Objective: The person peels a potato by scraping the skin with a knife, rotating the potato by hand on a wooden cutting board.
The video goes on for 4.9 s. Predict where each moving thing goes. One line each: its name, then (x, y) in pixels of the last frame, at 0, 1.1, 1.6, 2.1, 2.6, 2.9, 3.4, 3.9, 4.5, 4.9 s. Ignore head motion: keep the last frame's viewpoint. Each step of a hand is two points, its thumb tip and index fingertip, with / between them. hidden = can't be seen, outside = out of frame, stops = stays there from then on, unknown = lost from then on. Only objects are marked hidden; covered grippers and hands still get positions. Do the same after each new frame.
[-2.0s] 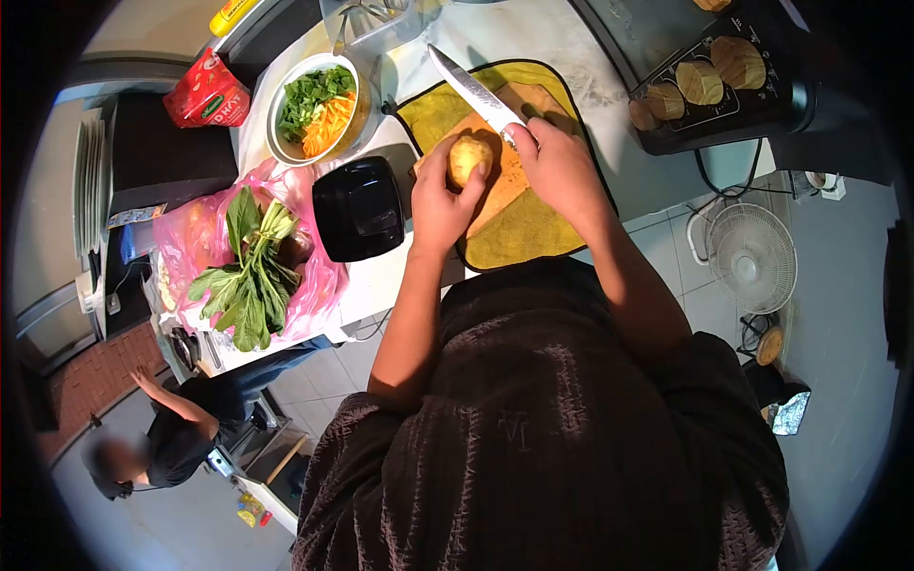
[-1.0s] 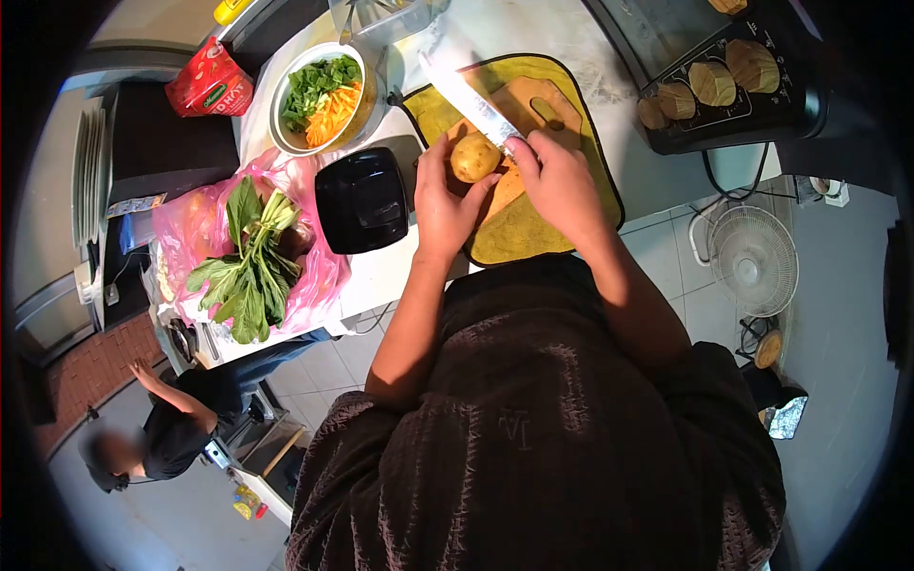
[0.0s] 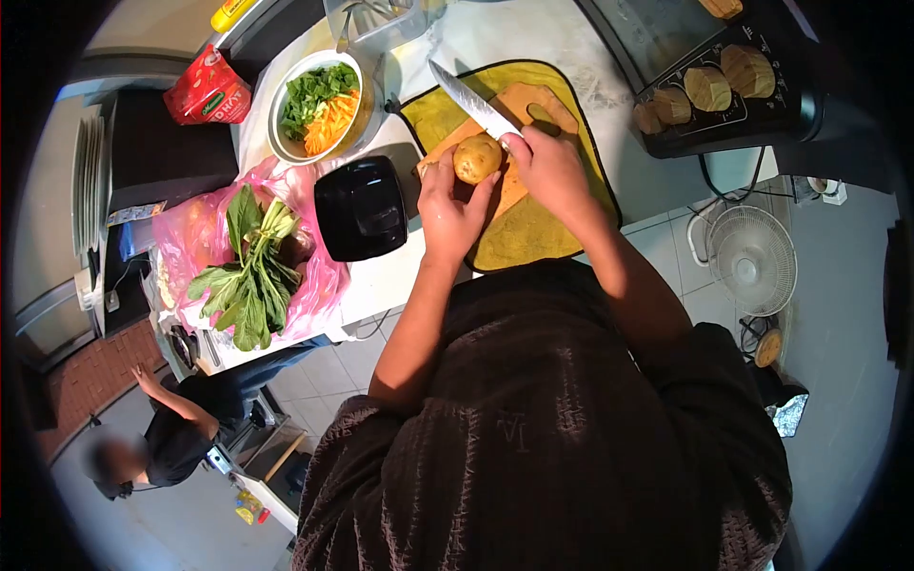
yellow potato: (477, 158) (488, 164) (494, 171) (504, 171) (507, 169) (479, 169) (474, 174) (482, 156) (479, 152) (480, 165)
steel kitchen knife: (478, 108) (483, 112) (477, 115) (482, 115) (491, 113) (501, 113) (492, 117) (487, 108) (480, 103) (492, 108)
left hand: (493, 176)/(455, 144) (495, 187)/(464, 151) (495, 195)/(475, 155) (494, 198)/(490, 160) (499, 200)/(493, 159) (489, 190)/(462, 150) (487, 193)/(463, 150) (488, 168)/(469, 135) (481, 164)/(461, 131) (496, 187)/(468, 143)
right hand: (506, 136)/(522, 152) (508, 133)/(525, 148) (508, 139)/(523, 156) (516, 134)/(535, 147) (521, 131)/(539, 145) (533, 138)/(548, 158) (527, 148)/(542, 166) (511, 130)/(526, 147) (507, 134)/(520, 151) (522, 142)/(536, 164)

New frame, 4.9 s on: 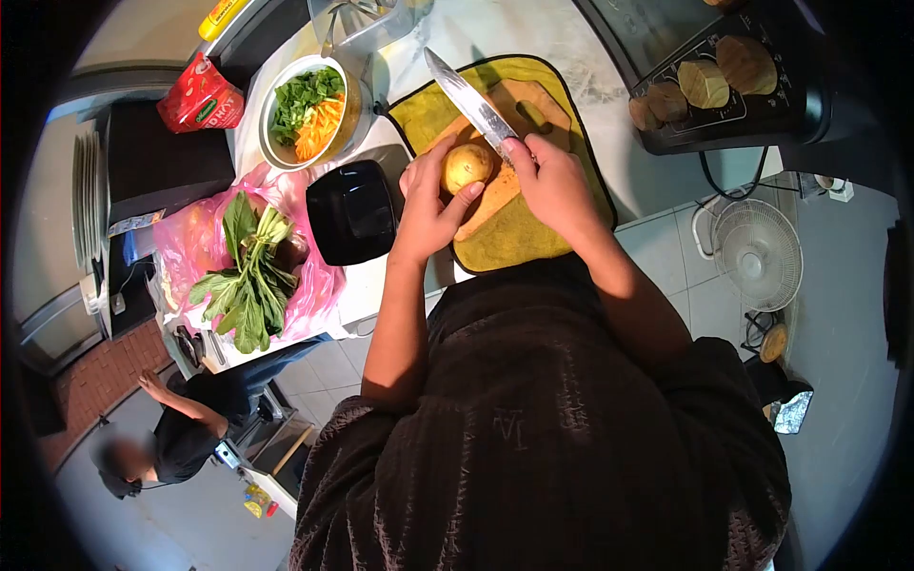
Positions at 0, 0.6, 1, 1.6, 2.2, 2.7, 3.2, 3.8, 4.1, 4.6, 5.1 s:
steel kitchen knife: (477, 108) (459, 116) (457, 117) (465, 116) (449, 119) (447, 120) (442, 118) (441, 124) (443, 126) (441, 122) (449, 116)
left hand: (484, 189)/(454, 144) (495, 185)/(459, 145) (494, 186)/(461, 147) (495, 185)/(458, 148) (496, 180)/(459, 142) (485, 185)/(441, 152) (490, 180)/(445, 149) stops
right hand: (509, 143)/(524, 164) (493, 144)/(512, 159) (488, 141)/(506, 155) (494, 139)/(515, 152) (483, 141)/(507, 153) (483, 148)/(507, 158) (480, 145)/(501, 154) stops

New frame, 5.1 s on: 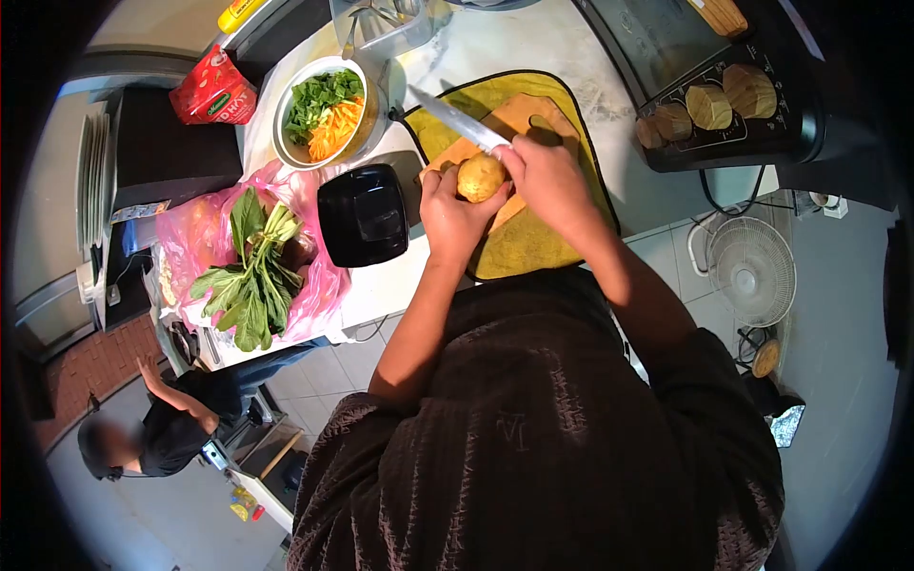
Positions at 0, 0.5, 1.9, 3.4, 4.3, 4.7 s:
steel kitchen knife: (466, 126) (460, 134) (475, 129) (493, 130) (504, 129) (478, 131)
left hand: (505, 187)/(462, 167) (505, 186)/(462, 173) (507, 199)/(475, 165) (484, 200)/(457, 152) (489, 205)/(476, 153) (500, 189)/(466, 148)
right hand: (499, 151)/(518, 162) (500, 155)/(517, 166) (510, 151)/(529, 164) (522, 167)/(539, 180) (531, 168)/(545, 180) (511, 171)/(523, 178)

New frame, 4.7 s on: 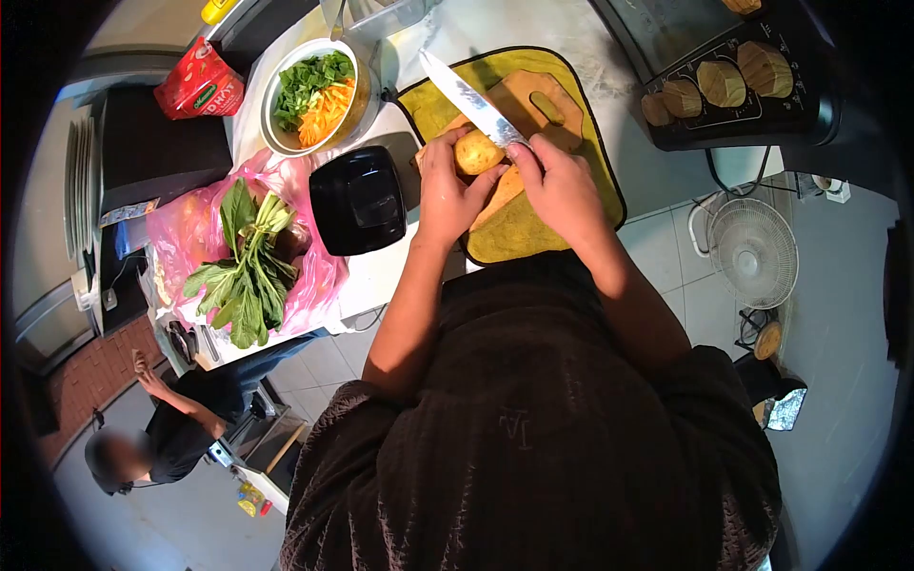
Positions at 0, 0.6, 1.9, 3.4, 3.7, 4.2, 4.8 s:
steel kitchen knife: (477, 108) (477, 99) (486, 102) (466, 100) (474, 89) (460, 102) (469, 95)
left hand: (501, 169)/(464, 126) (503, 170)/(469, 132) (503, 180)/(472, 155) (497, 167)/(459, 149) (491, 165)/(456, 134) stops
right hand: (513, 149)/(526, 157) (509, 126)/(526, 137) (511, 126)/(528, 139) (498, 127)/(517, 139) (510, 121)/(527, 136) (495, 132)/(512, 144) (504, 120)/(520, 135)

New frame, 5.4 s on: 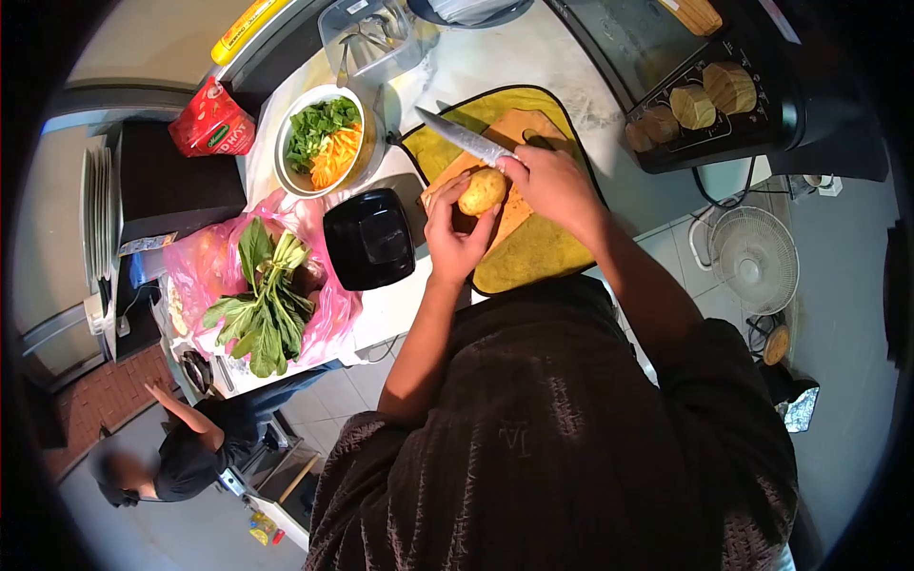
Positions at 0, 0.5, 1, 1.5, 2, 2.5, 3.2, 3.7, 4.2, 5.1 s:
yellow potato: (483, 191) (484, 191) (493, 194) (492, 192) (493, 178) (471, 197) (493, 202) (493, 202) (497, 198) (473, 221)
steel kitchen knife: (470, 141) (467, 141) (476, 142) (483, 140) (508, 132) (495, 135) (493, 150) (478, 156) (491, 147) (479, 172)
left hand: (495, 206)/(467, 183) (502, 206)/(466, 185) (505, 210)/(475, 198) (498, 209)/(471, 186) (509, 192)/(475, 164) (487, 211)/(459, 178) (513, 217)/(479, 184) (510, 215)/(483, 182) (512, 213)/(485, 180) (501, 224)/(453, 210)
right hand: (502, 157)/(519, 163) (500, 164)/(519, 176) (513, 164)/(530, 176) (508, 166)/(526, 179) (529, 162)/(544, 177) (521, 173)/(531, 184) (520, 185)/(533, 199) (511, 182)/(527, 193) (518, 175)/(536, 188) (527, 202)/(537, 188)

